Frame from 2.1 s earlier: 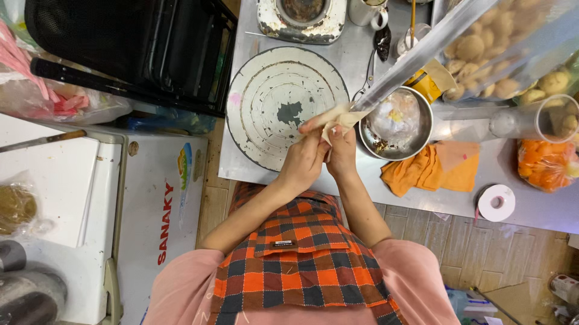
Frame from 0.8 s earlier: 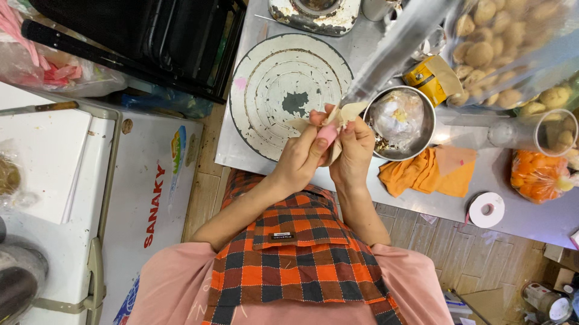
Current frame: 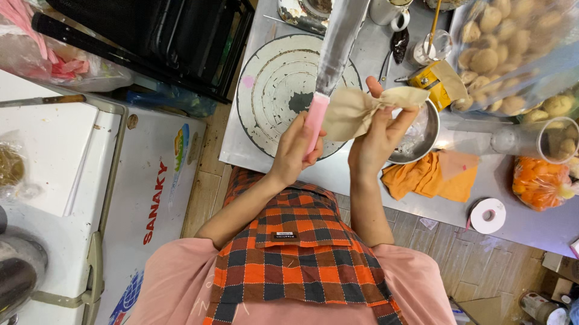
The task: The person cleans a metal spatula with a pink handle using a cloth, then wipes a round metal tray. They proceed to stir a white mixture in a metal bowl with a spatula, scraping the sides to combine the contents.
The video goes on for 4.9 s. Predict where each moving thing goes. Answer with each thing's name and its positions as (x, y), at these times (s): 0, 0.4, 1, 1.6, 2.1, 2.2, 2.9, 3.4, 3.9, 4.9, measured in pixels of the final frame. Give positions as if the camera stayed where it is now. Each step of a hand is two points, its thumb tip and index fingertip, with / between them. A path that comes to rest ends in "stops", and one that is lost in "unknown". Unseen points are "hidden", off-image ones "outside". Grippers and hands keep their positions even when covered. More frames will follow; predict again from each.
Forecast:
long metal spatula with pink handle: (336, 47) (357, 50) (420, 66) (436, 76) (411, 64) (404, 60) (391, 60) (385, 63) (369, 53) (416, 79)
beige wiping tissue: (364, 110) (319, 123) (343, 123) (342, 155) (351, 117) (372, 114) (321, 128) (323, 128) (322, 125) (334, 107)
left hand: (307, 125)/(321, 134) (315, 125)/(318, 123) (340, 148)/(328, 148) (324, 164)/(330, 176) (327, 164)/(323, 168) (320, 162)/(324, 166) (330, 155)/(342, 160) (325, 158)/(335, 167) (321, 151)/(326, 162) (319, 131)/(320, 126)
right hand: (387, 107)/(391, 99) (330, 129)/(335, 112) (363, 119)/(347, 118) (362, 130)/(347, 108) (376, 97)/(384, 71) (394, 105)/(429, 70) (381, 127)/(362, 98) (354, 131)/(368, 109) (340, 135)/(347, 133) (347, 120)/(367, 121)

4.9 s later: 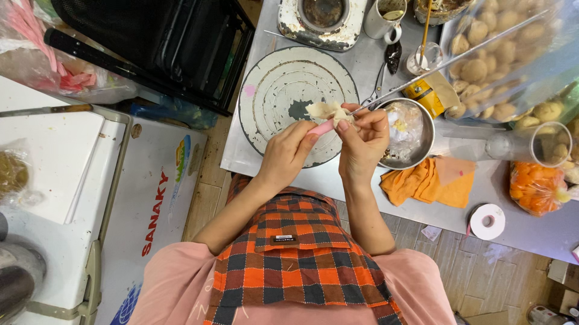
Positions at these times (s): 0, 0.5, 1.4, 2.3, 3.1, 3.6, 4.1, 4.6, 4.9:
long metal spatula with pink handle: (405, 84) (396, 84) (371, 71) (298, 53) (339, 79) (360, 95) (358, 93) (356, 97) (388, 100)
beige wiping tissue: (329, 112) (336, 122) (325, 113) (420, 130) (407, 143) stops
orange cloth: (425, 181) (425, 181) (425, 181) (425, 181) (425, 181) (430, 162) (429, 162) (492, 167) (470, 174)
left hand: (315, 134)/(316, 130) (310, 138)/(313, 142) (311, 139)/(312, 133) (246, 135)/(265, 111) (282, 132)/(292, 123) (298, 138)/(306, 133) (297, 138)/(306, 133) (303, 140)/(305, 135) (335, 156)/(331, 140)
right hand: (341, 124)/(361, 124) (346, 124)/(375, 117) (347, 122)/(349, 111) (420, 139)/(426, 141) (412, 174)/(422, 190) (418, 168)/(430, 165) (411, 170)/(425, 168) (502, 179)/(498, 180) (432, 176)/(447, 153)

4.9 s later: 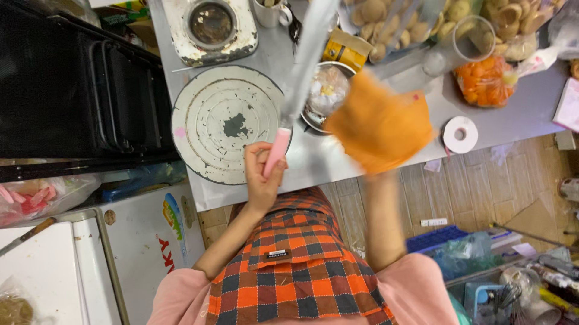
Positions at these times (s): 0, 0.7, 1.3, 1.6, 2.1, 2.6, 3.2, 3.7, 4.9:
long metal spatula with pink handle: (298, 88) (370, 73) (303, 87) (314, 98) (317, 101) (332, 105) (339, 94) (297, 96) (274, 88)
orange cloth: (378, 125) (307, 153) (282, 171) (281, 179) (276, 179) (282, 177) (279, 188) (266, 158) (268, 161)
left hand: (281, 160)/(270, 148) (274, 167)/(269, 164) (292, 167)/(290, 145) (293, 175)/(294, 156) (294, 173)/(288, 155) (296, 178)/(285, 154) (291, 186)/(284, 166) (257, 156)/(263, 136) (273, 159)/(278, 136)
right hand: (371, 133)/(374, 105) (322, 134)/(316, 130) (321, 140)/(317, 108) (306, 136)/(324, 104) (303, 135)/(323, 102) (288, 157)/(265, 149) (286, 152)/(271, 150) (273, 170)/(271, 147) (303, 156)/(302, 111)

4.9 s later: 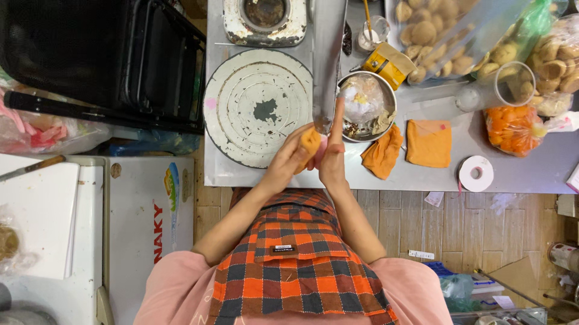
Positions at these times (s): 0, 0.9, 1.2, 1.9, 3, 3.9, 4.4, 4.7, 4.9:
long metal spatula with pink handle: (326, 77) (273, 80) (259, 89) (288, 89) (317, 90) (472, 126) (425, 120) (352, 110) (344, 99)
orange cloth: (308, 146) (288, 133) (286, 135) (300, 143) (287, 144) (414, 146) (441, 129) stops
left hand: (305, 147)/(314, 126) (294, 139)/(288, 128) (294, 140)/(284, 126) (302, 154)/(302, 128) (286, 132)/(294, 126) (288, 149)/(294, 132) (202, 272)/(205, 249) (213, 323)/(209, 316) outside
right hand: (339, 151)/(344, 107) (301, 149)/(330, 118) (299, 149)/(316, 142) (311, 168)/(290, 187) (321, 168)/(314, 154) (413, 148)/(419, 164) (386, 141)/(389, 135) (335, 133)/(335, 126) (323, 133)/(323, 121)

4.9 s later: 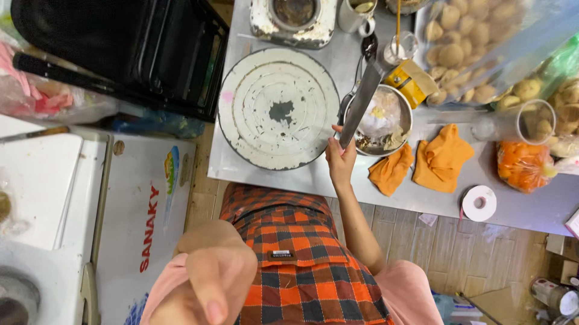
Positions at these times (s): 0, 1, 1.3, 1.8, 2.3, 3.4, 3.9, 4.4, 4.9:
long metal spatula with pink handle: (357, 108) (379, 128) (368, 130) (305, 131) (276, 120) (295, 138) (293, 138) stops
left hand: (191, 321)/(192, 321) (188, 283)/(187, 295) (207, 187)/(225, 141) (188, 149)/(198, 132) (167, 145)/(177, 130) (183, 153)/(194, 143) (182, 153)/(193, 143) (183, 154)/(195, 144) (188, 154)/(198, 143)
right hand: (330, 138)/(333, 127) (347, 154)/(353, 145) (332, 157)/(339, 148) (278, 155)/(283, 148) (252, 149)/(257, 141) (266, 162)/(271, 155) (265, 162)/(269, 155) (264, 162)/(269, 155) (263, 161)/(264, 156)

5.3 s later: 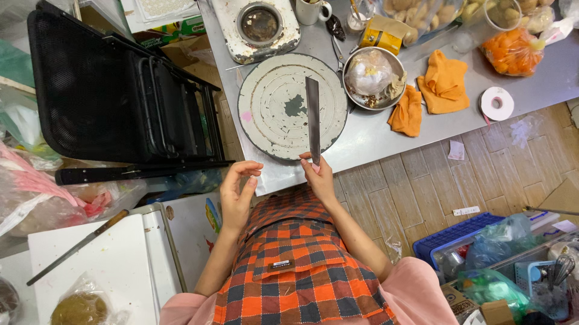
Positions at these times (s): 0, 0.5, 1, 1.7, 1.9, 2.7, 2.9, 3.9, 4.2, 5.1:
long metal spatula with pink handle: (314, 128) (313, 127) (351, 121) (336, 104) (316, 99) (312, 91) (314, 88) (313, 91) (308, 88) (355, 76)
left hand: (255, 178)/(257, 168) (298, 256)/(329, 255) (383, 210)/(393, 151) (337, 150)/(329, 156) (330, 147)/(323, 156) (326, 142)/(320, 152) (326, 140)/(320, 149) (325, 142)/(318, 150) (325, 140)/(318, 149) (353, 152)/(349, 142)
right hand: (303, 161)/(301, 158) (304, 162)/(302, 159) (337, 152)/(334, 148) outside outside (517, 9)/(528, 4) (518, 24)/outside (428, 54)/(430, 47) (363, 122)/(357, 105) (363, 117)/(368, 129)

